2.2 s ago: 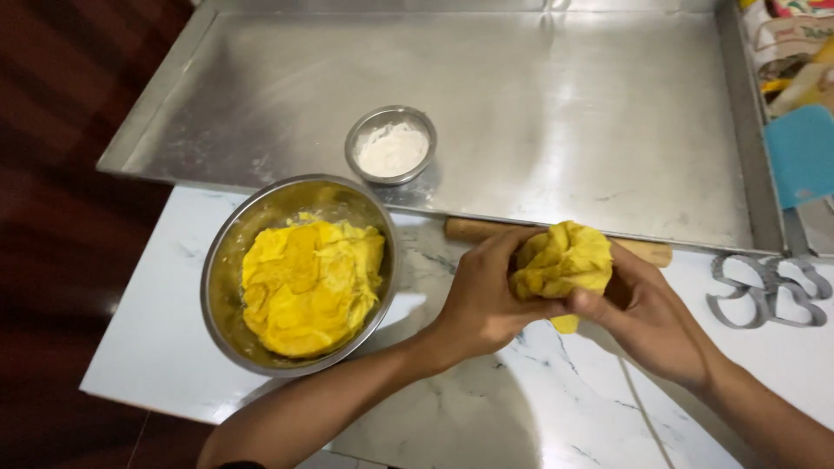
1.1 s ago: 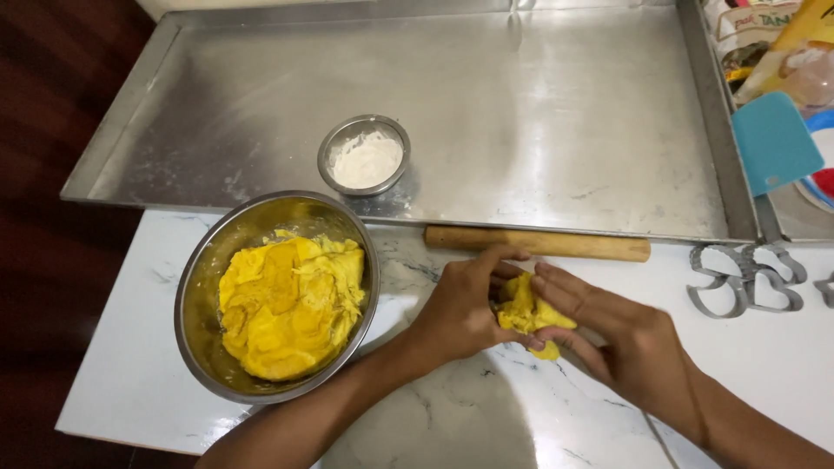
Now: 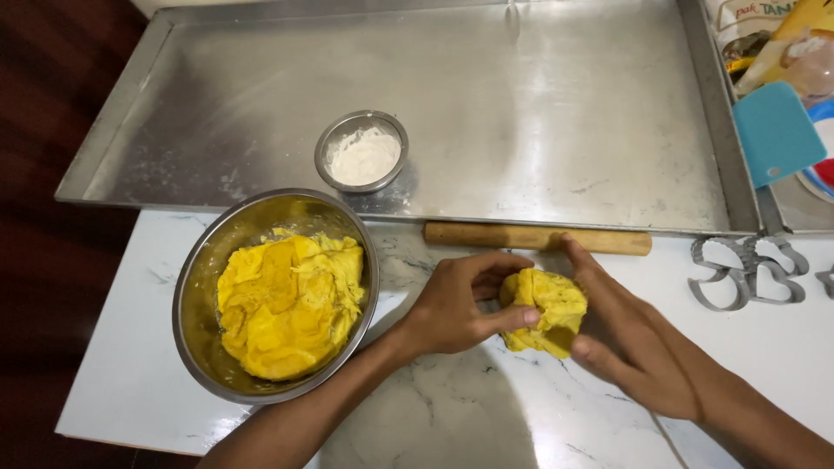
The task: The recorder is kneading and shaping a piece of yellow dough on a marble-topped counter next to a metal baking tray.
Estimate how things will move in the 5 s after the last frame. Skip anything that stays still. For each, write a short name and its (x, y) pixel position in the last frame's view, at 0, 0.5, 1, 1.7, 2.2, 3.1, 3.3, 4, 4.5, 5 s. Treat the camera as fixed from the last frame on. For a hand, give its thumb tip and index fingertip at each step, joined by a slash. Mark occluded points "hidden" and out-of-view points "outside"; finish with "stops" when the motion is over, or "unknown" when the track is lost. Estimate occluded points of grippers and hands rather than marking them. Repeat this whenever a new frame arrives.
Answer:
piece of yellow dough: (543, 310) (535, 311) (540, 310) (553, 296) (544, 309) (539, 326) (540, 334) (548, 333) (542, 328) (529, 330)
large steel bowl of yellow dough: (276, 296) (276, 296) (276, 296) (276, 296) (276, 296) (276, 296) (276, 296) (276, 296) (276, 296) (258, 299)
left hand: (536, 321)/(528, 269) (532, 365)/(526, 276) (544, 346)/(528, 280) (535, 319)/(529, 278) (531, 336)/(536, 280) (538, 339)/(550, 275) (538, 357)/(557, 287) (569, 401)/(596, 299) (551, 365)/(563, 287) (461, 248)/(452, 256)
right hand: (569, 336)/(580, 241) (539, 360)/(563, 261) (545, 353)/(551, 284) (565, 321)/(568, 300) (601, 276)/(562, 294) (575, 315)/(554, 302) (561, 347)/(549, 311) (602, 312)/(601, 296) (621, 291)/(589, 297) (593, 315)/(583, 297)

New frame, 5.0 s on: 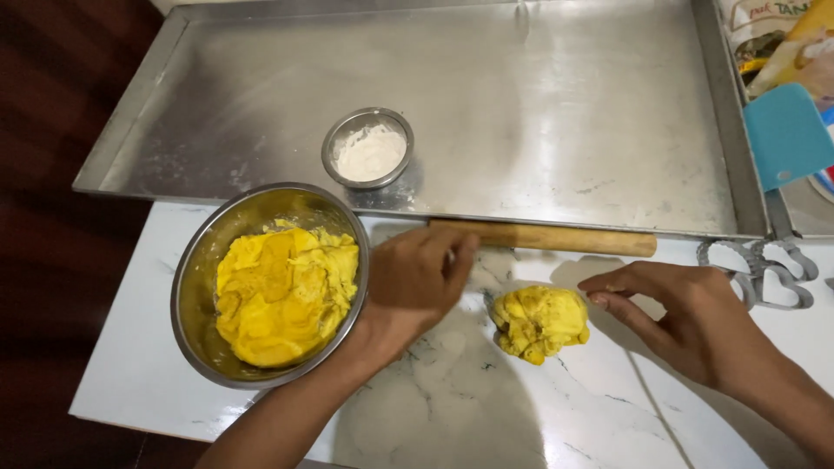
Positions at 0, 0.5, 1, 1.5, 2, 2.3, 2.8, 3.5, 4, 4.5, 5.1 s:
piece of yellow dough: (540, 323) (540, 323) (540, 323) (540, 323) (540, 323) (540, 323) (540, 323) (540, 323) (534, 327) (551, 316) (553, 310)
small steel bowl of flour: (367, 149) (364, 153) (406, 157) (425, 172) stops
large steel bowl of yellow dough: (270, 285) (237, 284) (230, 281) stops
left hand: (470, 240)/(461, 248) (372, 188)/(363, 178) (442, 174)/(431, 181) (429, 184)/(432, 181) (405, 176)/(425, 154) (401, 170)/(424, 140) (547, 234)/(567, 213) (546, 308)/(568, 287) (526, 356)/(515, 280) (530, 346)/(537, 314) (522, 332)/(534, 286)
right hand: (601, 310)/(592, 293) (596, 289)/(590, 269) (541, 244)/(540, 216) (536, 220)/(543, 201) (523, 220)/(531, 201) (522, 218)/(523, 200) (577, 180)/(548, 195) (588, 259)/(579, 262) (548, 360)/(529, 305) (560, 343)/(552, 295) (556, 352)/(577, 256)

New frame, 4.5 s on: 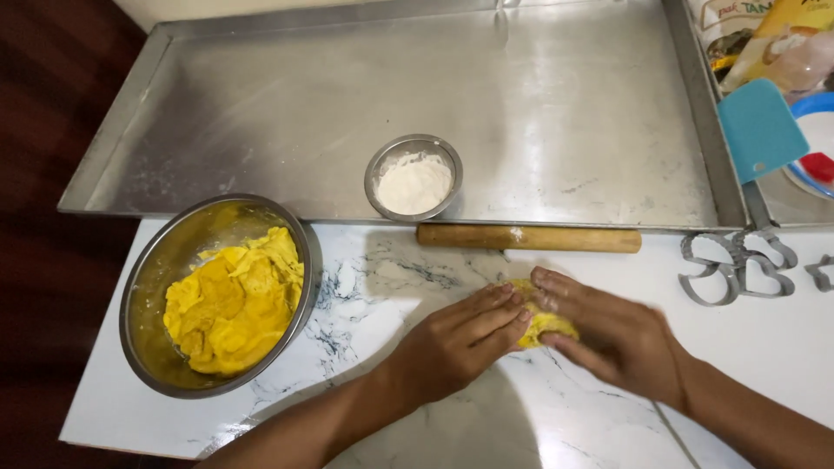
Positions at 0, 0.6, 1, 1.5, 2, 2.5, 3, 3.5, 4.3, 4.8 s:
piece of yellow dough: (537, 319) (539, 312) (531, 313) (543, 311) (545, 308) (547, 309) (547, 318) (552, 319) (532, 344) (557, 321)
left hand: (517, 350)/(522, 318) (509, 336)/(519, 289) (524, 365)/(520, 278) (530, 345)/(530, 275) (529, 371)/(515, 258) (534, 343)/(529, 280) (524, 344)/(525, 290) (537, 343)/(534, 273) (558, 398)/(525, 270) (586, 335)/(563, 297)
right hand: (546, 345)/(536, 298) (543, 355)/(560, 258) (536, 348)/(542, 283) (549, 371)/(553, 275) (548, 348)/(554, 275) (560, 333)/(560, 289) (555, 371)/(557, 284) (571, 366)/(577, 280) (544, 357)/(515, 288) (665, 270)/(640, 255)

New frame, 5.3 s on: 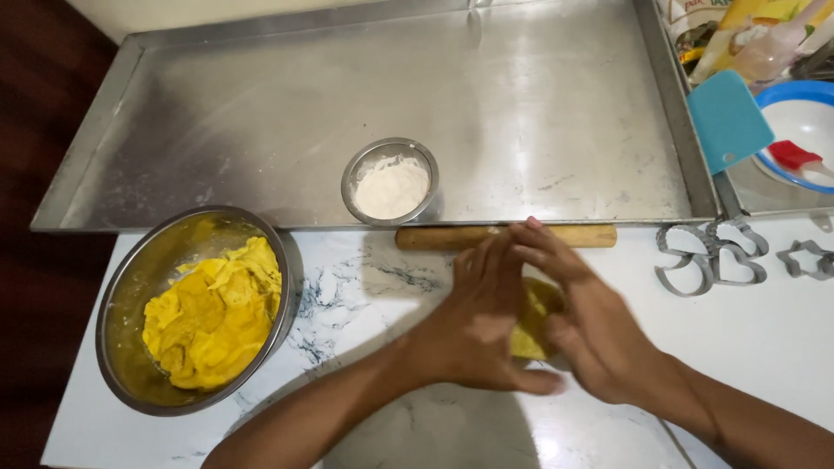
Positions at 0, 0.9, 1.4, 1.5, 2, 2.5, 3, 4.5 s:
piece of yellow dough: (532, 320) (533, 302) (540, 315) (534, 304) (540, 300) (527, 307) (547, 317) (532, 281)
left hand: (558, 387)/(534, 238) (544, 378)/(513, 202) (556, 384)/(546, 263) (555, 345)/(535, 264) (548, 387)/(523, 229) (526, 326)/(506, 278) (539, 348)/(525, 278) (493, 287)/(497, 210)
right hand: (549, 311)/(528, 243) (520, 298)/(514, 284) (553, 274)/(529, 256) (508, 344)/(531, 250) (516, 306)/(534, 281) (503, 364)/(534, 253) (520, 351)/(531, 305) (527, 278)/(557, 237)

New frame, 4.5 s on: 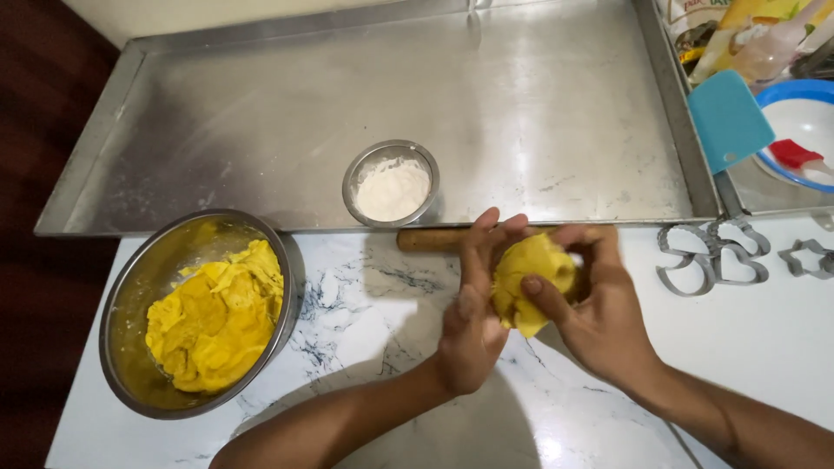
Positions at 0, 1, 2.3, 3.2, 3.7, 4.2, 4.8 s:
piece of yellow dough: (533, 283) (548, 285) (526, 323) (523, 320) (540, 322) (546, 334) (550, 335)
left hand: (495, 291)/(497, 212) (498, 287)/(512, 203) (448, 237)/(520, 183) (487, 283)/(508, 183) (532, 349)/(543, 221) (566, 430)/(596, 288) (572, 421)/(602, 280)
right hand: (528, 280)/(557, 239) (552, 255)/(528, 242) (531, 330)/(518, 249) (545, 357)/(525, 301) (581, 342)/(550, 296) (585, 351)/(569, 330) (598, 351)/(571, 318)

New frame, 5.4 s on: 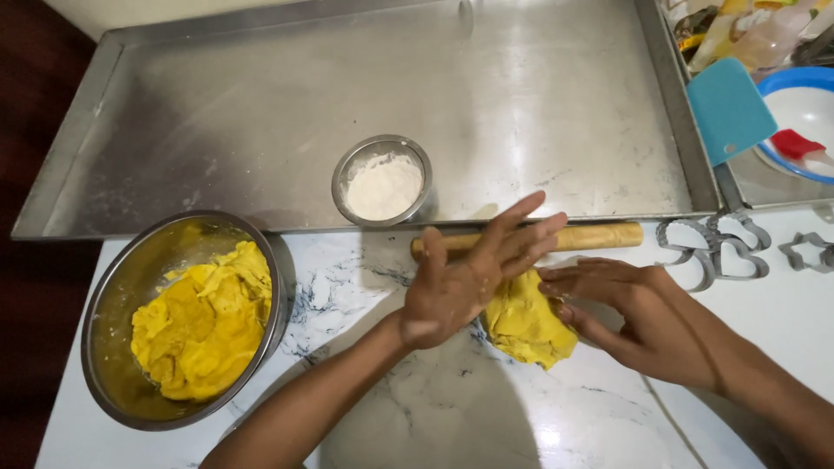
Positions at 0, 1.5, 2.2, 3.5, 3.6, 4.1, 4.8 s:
piece of yellow dough: (529, 319) (524, 321) (553, 305) (503, 320) (498, 322) (511, 309) (512, 307)
left hand: (430, 240)/(536, 195) (517, 372)/(523, 261) (514, 375)/(514, 265) (380, 198)/(465, 186) (385, 201)/(462, 187) (414, 208)/(467, 205) (463, 236)/(472, 228)
right hand: (568, 320)/(553, 293) (519, 383)/(531, 271) (550, 349)/(552, 273) (470, 386)/(455, 303) (484, 390)/(458, 297) (507, 347)/(492, 278) (511, 325)/(513, 293)

